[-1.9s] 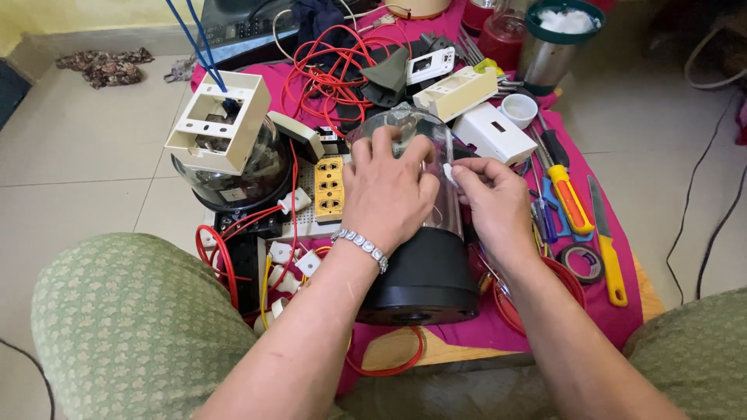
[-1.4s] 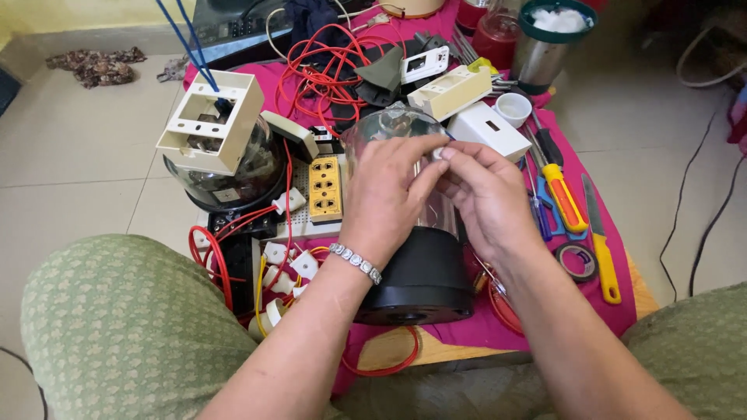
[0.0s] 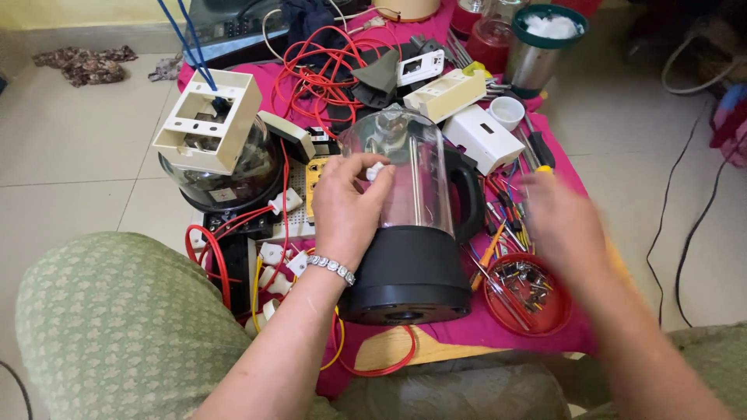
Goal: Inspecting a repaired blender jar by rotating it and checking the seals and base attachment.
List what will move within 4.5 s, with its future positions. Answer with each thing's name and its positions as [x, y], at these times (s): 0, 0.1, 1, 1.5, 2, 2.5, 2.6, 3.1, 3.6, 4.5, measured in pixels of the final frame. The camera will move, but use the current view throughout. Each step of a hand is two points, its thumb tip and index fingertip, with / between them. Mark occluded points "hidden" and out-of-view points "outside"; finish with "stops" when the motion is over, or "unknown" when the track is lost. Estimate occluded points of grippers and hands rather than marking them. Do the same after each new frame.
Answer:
knife with yellow handle: [471, 190] [462, 186] [440, 178] [446, 175] [441, 170] [438, 168] [441, 169] [440, 165] [438, 160] [435, 141]
small white cotton wad: [375, 171] [371, 172] [369, 173] [366, 169] [363, 170] [362, 166] [363, 168] [362, 162] [360, 156] [364, 180]
left hand: [388, 173]/[384, 168] [387, 174]/[374, 169] [385, 174]/[370, 171] [386, 162]/[390, 155] [379, 163]/[381, 159] [377, 158]/[380, 154] [381, 160]/[382, 156] [382, 153]/[381, 151] [379, 148]/[379, 148] [377, 173]/[372, 172]
right hand: [532, 191]/[524, 187] [476, 207]/[469, 202] [459, 189]/[460, 193] [457, 178]/[459, 181] [454, 175]/[452, 178] [448, 171]/[450, 177] [453, 174]/[452, 178] [450, 173]/[448, 176] [446, 167]/[446, 171] [444, 141]/[456, 172]

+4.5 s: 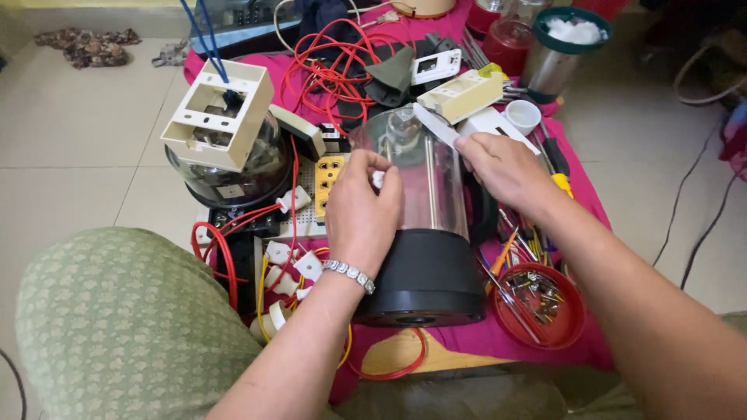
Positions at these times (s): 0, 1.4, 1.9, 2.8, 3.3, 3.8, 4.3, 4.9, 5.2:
knife with yellow handle: [456, 141] [440, 145] [445, 140] [619, 217] [599, 232] [615, 259] stops
right hand: [461, 141]/[472, 173] [445, 145]/[461, 171] [449, 142]/[465, 167] [620, 225]/[631, 218] [607, 241]/[620, 233] [445, 149]/[435, 138] [443, 146]/[438, 140] [441, 150]/[446, 143] [444, 152]/[449, 144]

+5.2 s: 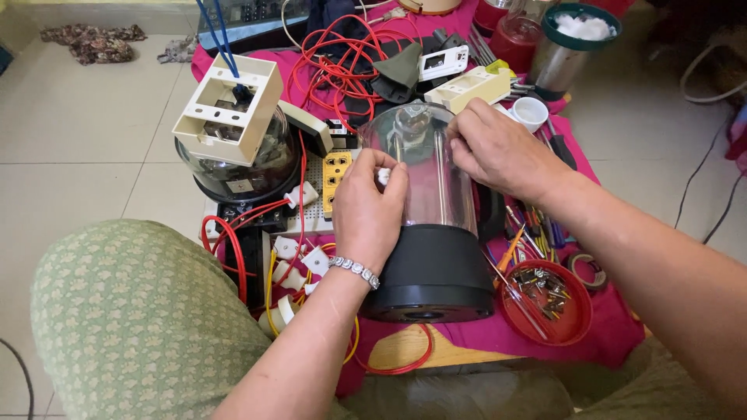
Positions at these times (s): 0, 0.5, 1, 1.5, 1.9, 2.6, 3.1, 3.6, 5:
small white cotton wad: [383, 176] [383, 175] [384, 176] [382, 175] [382, 174] [386, 174] [410, 182] [410, 183] [428, 179]
thin strip of clear tape: hidden hidden [449, 144] [453, 149] [455, 153] [460, 157] [463, 160] [473, 162] [475, 172]
left hand: [400, 168]/[395, 174] [400, 169]/[395, 174] [401, 169]/[396, 173] [400, 168]/[395, 172] [399, 168]/[395, 172] [405, 170]/[400, 170] [427, 173]/[436, 159] [425, 173]/[437, 156] [454, 176]/[454, 171]
right hand: [451, 145]/[456, 137] [458, 149]/[452, 128] [454, 143]/[451, 140] [463, 146]/[461, 147] [468, 150]/[466, 150] [495, 159]/[501, 135] [475, 164]/[471, 158] [493, 167]/[492, 164] [499, 176]/[487, 167]

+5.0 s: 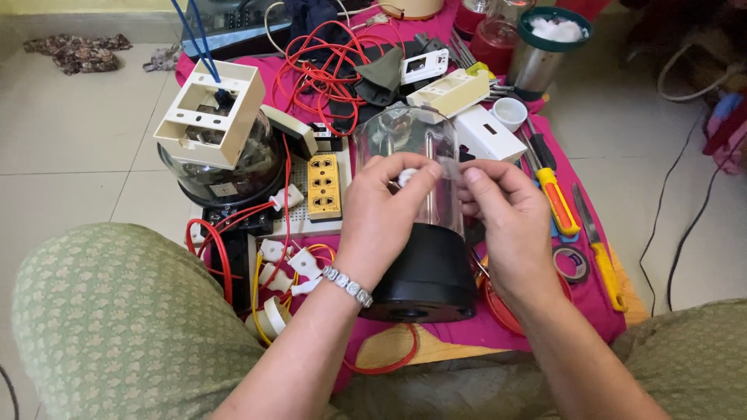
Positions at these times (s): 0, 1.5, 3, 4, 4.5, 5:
small white cotton wad: [406, 177] [435, 182] [428, 186] [431, 188] [449, 202] [439, 191]
thin strip of clear tape: [451, 169] [468, 171] [474, 174] [470, 173] [467, 174] [454, 171]
left hand: [430, 173]/[431, 169] [459, 177]/[463, 176] [463, 177]/[465, 174] [465, 182]/[462, 187] [459, 184]/[463, 186] [449, 168]/[454, 168]
right hand: [473, 173]/[462, 165] [475, 174]/[468, 162] [477, 180]/[475, 177] [482, 170]/[467, 175] [473, 171]/[471, 180] [463, 176]/[453, 172]

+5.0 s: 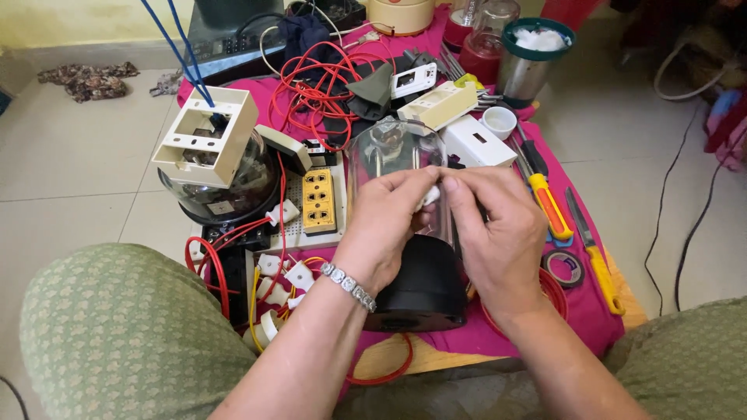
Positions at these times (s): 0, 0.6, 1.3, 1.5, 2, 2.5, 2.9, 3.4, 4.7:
clear blender jar with black base and handle: [404, 230] [404, 230] [404, 230] [404, 230] [404, 230] [402, 228] [402, 224] [400, 226] [414, 216]
small white cotton wad: [430, 196] [436, 203] [400, 188] [398, 186] [428, 185] [424, 143] [427, 190] [418, 154] hidden
thin strip of clear tape: [442, 176] [449, 183] [515, 175] hidden hidden hidden hidden hidden hidden
left hand: [437, 173]/[443, 173] [442, 180]/[446, 180] [407, 188]/[406, 169] [401, 183]/[396, 167] [423, 171]/[423, 179] [418, 197]/[381, 152] [420, 194]/[378, 147] [419, 197]/[378, 149] [431, 158]/[407, 111]
right hand: [450, 181]/[440, 177] [454, 187]/[447, 188] [522, 180]/[524, 186] [513, 192]/[517, 190] [432, 196]/[435, 173] [432, 149]/[431, 139] [435, 199]/[435, 189] [429, 162]/[428, 156] [494, 124]/[505, 126]

